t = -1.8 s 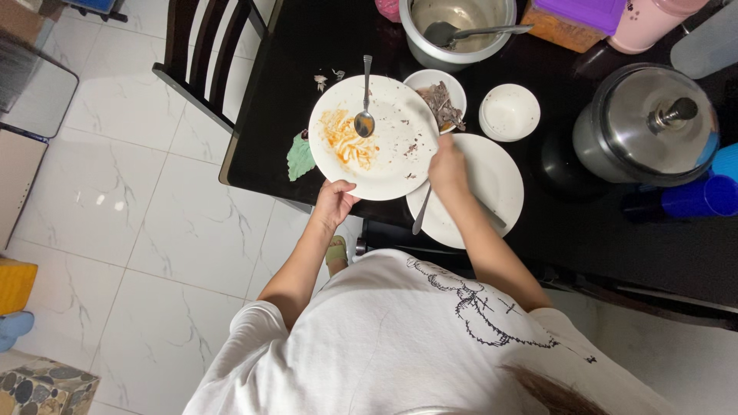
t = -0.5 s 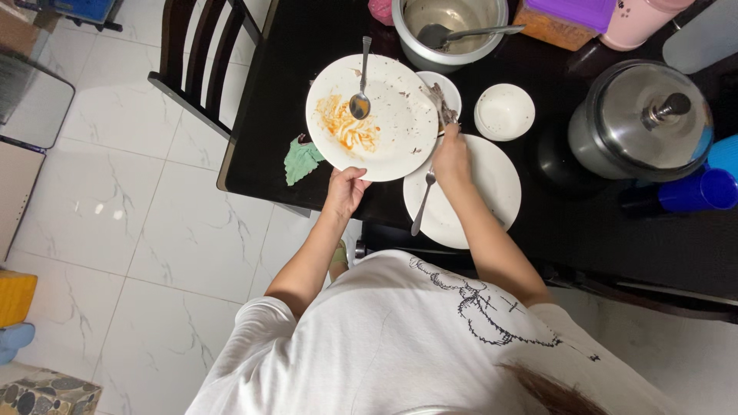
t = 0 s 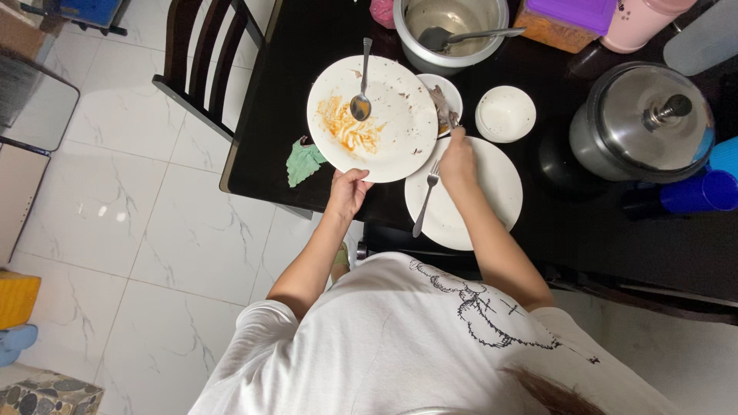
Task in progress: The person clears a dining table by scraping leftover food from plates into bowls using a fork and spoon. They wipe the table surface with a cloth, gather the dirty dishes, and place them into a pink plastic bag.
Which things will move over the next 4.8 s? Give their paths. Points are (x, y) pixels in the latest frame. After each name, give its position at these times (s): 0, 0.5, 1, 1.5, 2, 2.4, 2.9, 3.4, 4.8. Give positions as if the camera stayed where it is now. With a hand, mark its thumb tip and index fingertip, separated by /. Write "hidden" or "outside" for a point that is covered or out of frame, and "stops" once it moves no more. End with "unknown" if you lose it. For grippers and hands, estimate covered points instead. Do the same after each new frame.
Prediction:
white plate with orange sauce stains: (372, 119) (369, 117) (366, 111) (362, 102) (369, 120) (373, 133) (370, 133) (370, 136) (368, 126)
metal fork: (445, 111) (450, 116) (450, 119) (449, 116) (414, 116) (443, 112) (444, 127) (448, 109) (509, 120)
left hand: (364, 172)/(360, 150) (362, 171)/(355, 149) (362, 165)/(355, 143) (360, 156)/(355, 135) (358, 174)/(354, 151) (354, 184)/(355, 161) (350, 183)/(351, 161) stops
right hand: (452, 147)/(456, 134) (456, 145)/(459, 130) (456, 149)/(458, 137) (456, 149)/(459, 135) (433, 148)/(432, 135) (448, 147)/(449, 131) (456, 161)/(457, 147) (455, 142)/(457, 129) (513, 140)/(514, 131)

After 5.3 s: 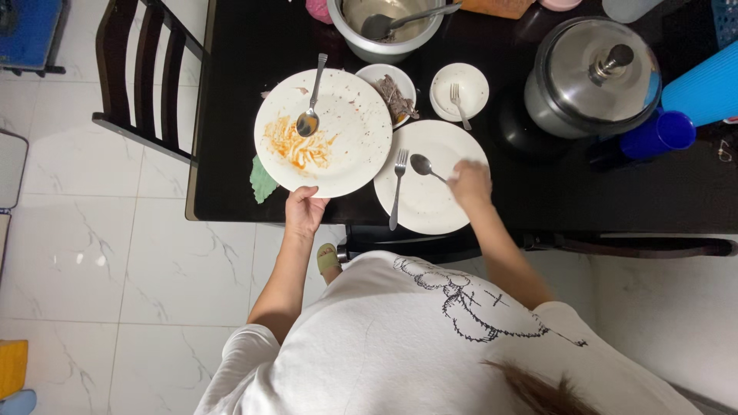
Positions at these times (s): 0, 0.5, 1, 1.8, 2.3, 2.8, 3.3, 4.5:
white plate with orange sauce stains: (323, 133) (331, 133) (325, 131) (335, 147) (342, 145) (335, 142) (337, 146) (318, 135)
metal spoon: (312, 100) (312, 100) (312, 100) (312, 100) (315, 122) (306, 134) (376, 94) (373, 95)
metal fork: (398, 189) (398, 189) (398, 189) (452, 105) stops
metal spoon: (436, 174) (462, 109) stops
left hand: (313, 190)/(311, 165) (318, 189)/(317, 165) (314, 189)/(312, 163) (309, 199)/(315, 174) (311, 191)/(319, 167) (309, 187)/(316, 163) (307, 191)/(315, 166) (294, 183)/(296, 154)
right hand: (451, 181)/(457, 171) (458, 131)/(460, 130) (407, 180)/(423, 169) (463, 112)/(466, 109) (349, 105)/(348, 105) (352, 138)/(350, 138) (402, 104)/(404, 102) (402, 103)/(403, 104)

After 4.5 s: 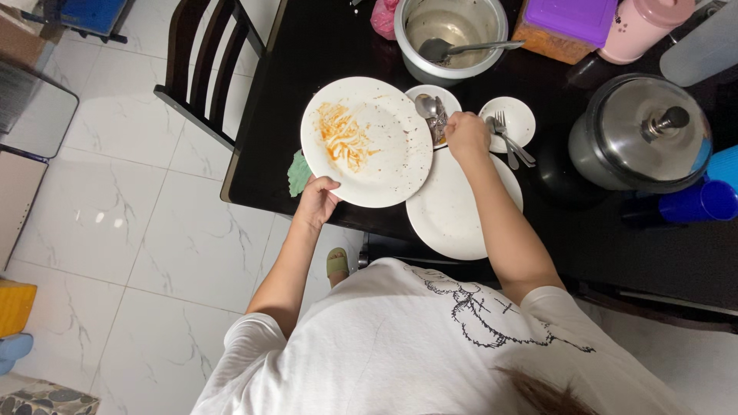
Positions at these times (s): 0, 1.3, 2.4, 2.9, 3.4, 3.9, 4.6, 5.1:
white plate with orange sauce stains: (367, 142) (366, 141) (374, 190) (432, 213) (461, 204) (474, 195) stops
metal spoon: (434, 114) (421, 138) (481, 116) (515, 136) (509, 133) (512, 140) stops
green cloth: (297, 173) (297, 173) (297, 173) (297, 173) (297, 173) (297, 173) (316, 160) (316, 159)
left hand: (334, 183)/(340, 156) (337, 180)/(343, 155) (342, 229)/(352, 207) (405, 246)/(409, 226) (427, 240)/(425, 231) (415, 224)/(397, 230) (310, 168)/(306, 151) (309, 168)/(306, 151)
right hand: (451, 126)/(452, 127) (442, 150)/(439, 148) (492, 142)/(492, 128) (538, 154)/(536, 140) (524, 151)/(526, 135) (403, 141)/(399, 138) (332, 84)/(332, 89) (324, 104)/(319, 106)

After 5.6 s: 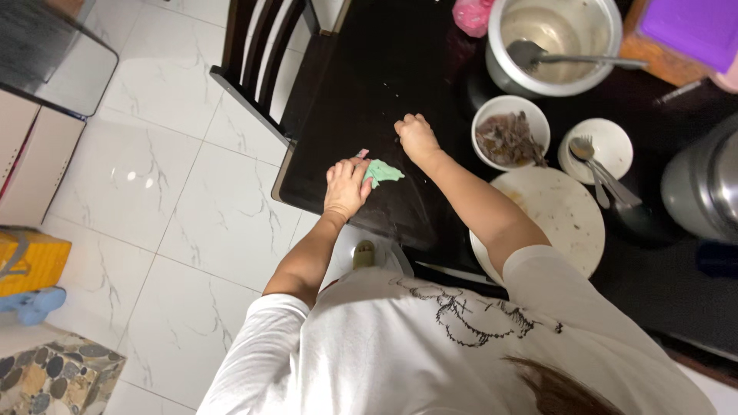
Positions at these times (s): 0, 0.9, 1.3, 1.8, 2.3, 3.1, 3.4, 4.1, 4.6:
green cloth: (379, 173) (380, 174) (380, 172) (378, 174) (378, 174) (397, 173) (418, 186) (425, 198) (425, 200)
small bone scraps: (400, 134) (495, 132) hidden hidden hidden hidden hidden hidden hidden
left hand: (370, 180)/(368, 161) (369, 183)/(367, 164) (368, 182)/(368, 162) (368, 182)/(367, 162) (368, 182)/(368, 164) (394, 170)/(389, 165) (423, 176)/(422, 169) (357, 213)/(361, 202) (334, 224)/(336, 212)
right hand: (407, 134)/(401, 131) (505, 148)/(495, 128) (414, 100)/(403, 98) (407, 109)/(393, 107) (428, 138)/(423, 137) (469, 162)/(472, 137) (426, 178)/(428, 168) (415, 208)/(414, 198) (489, 146)/(480, 143)

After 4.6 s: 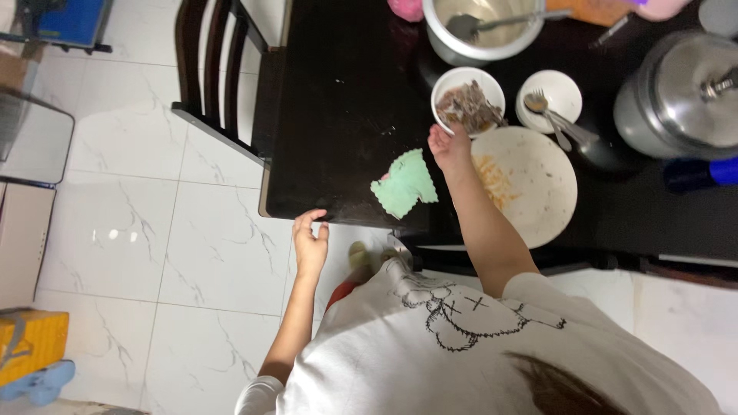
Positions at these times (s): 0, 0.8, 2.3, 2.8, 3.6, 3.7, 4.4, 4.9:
white bowl of food scraps: (468, 101) (333, 103) outside outside outside outside outside (324, 3)
dark wooden chair: (217, 75) (217, 75) (217, 75) (217, 75) (217, 75) (217, 75) (231, 63) (239, 80)
left hand: (326, 223)/(325, 212) (197, 158)/(207, 146) outside outside outside outside outside outside/(330, 2)
right hand: (453, 118)/(444, 118) (332, 133)/(321, 132) outside (266, 44)/(245, 43) (270, 63)/(244, 65) (268, 63)/(244, 65) (256, 58)/(230, 62) (269, 84)/(248, 87)

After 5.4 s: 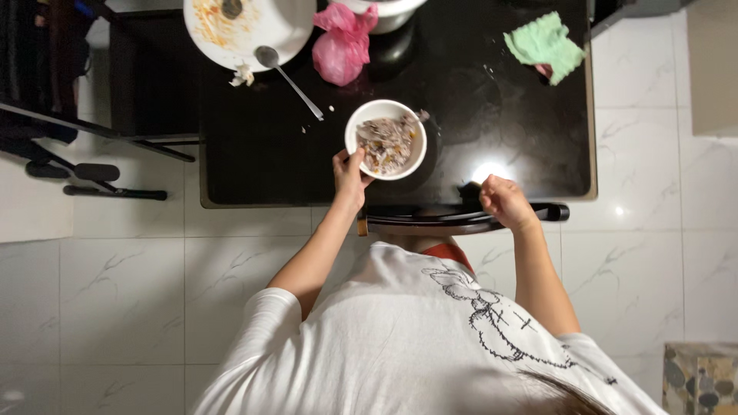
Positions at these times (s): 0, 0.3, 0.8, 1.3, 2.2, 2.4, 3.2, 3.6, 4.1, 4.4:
white bowl of food scraps: (385, 139) (391, 128) (379, 120) stops
pink plastic bag: (343, 46) (343, 46) (345, 46) (345, 41) (257, 85) (247, 100) (465, 105) (518, 145) stops
left hand: (360, 150)/(352, 150) (358, 124)/(359, 126) (354, 77)/(341, 55) (325, 23)/(301, 4) (183, 56)/(199, 60) (168, 51)/(186, 59) (474, 83)/(486, 65) (492, 118)/(508, 77) (239, 98)/(238, 79) (179, 86)/(177, 68)
right hand: (491, 173)/(487, 190) (439, 90)/(434, 88) (398, 77)/(391, 72) (359, 90)/(355, 81) (268, 88)/(251, 68) (262, 64)/(260, 60) (495, 64)/(494, 65) (530, 114)/(553, 101) (347, 96)/(341, 88) (320, 102)/(313, 95)

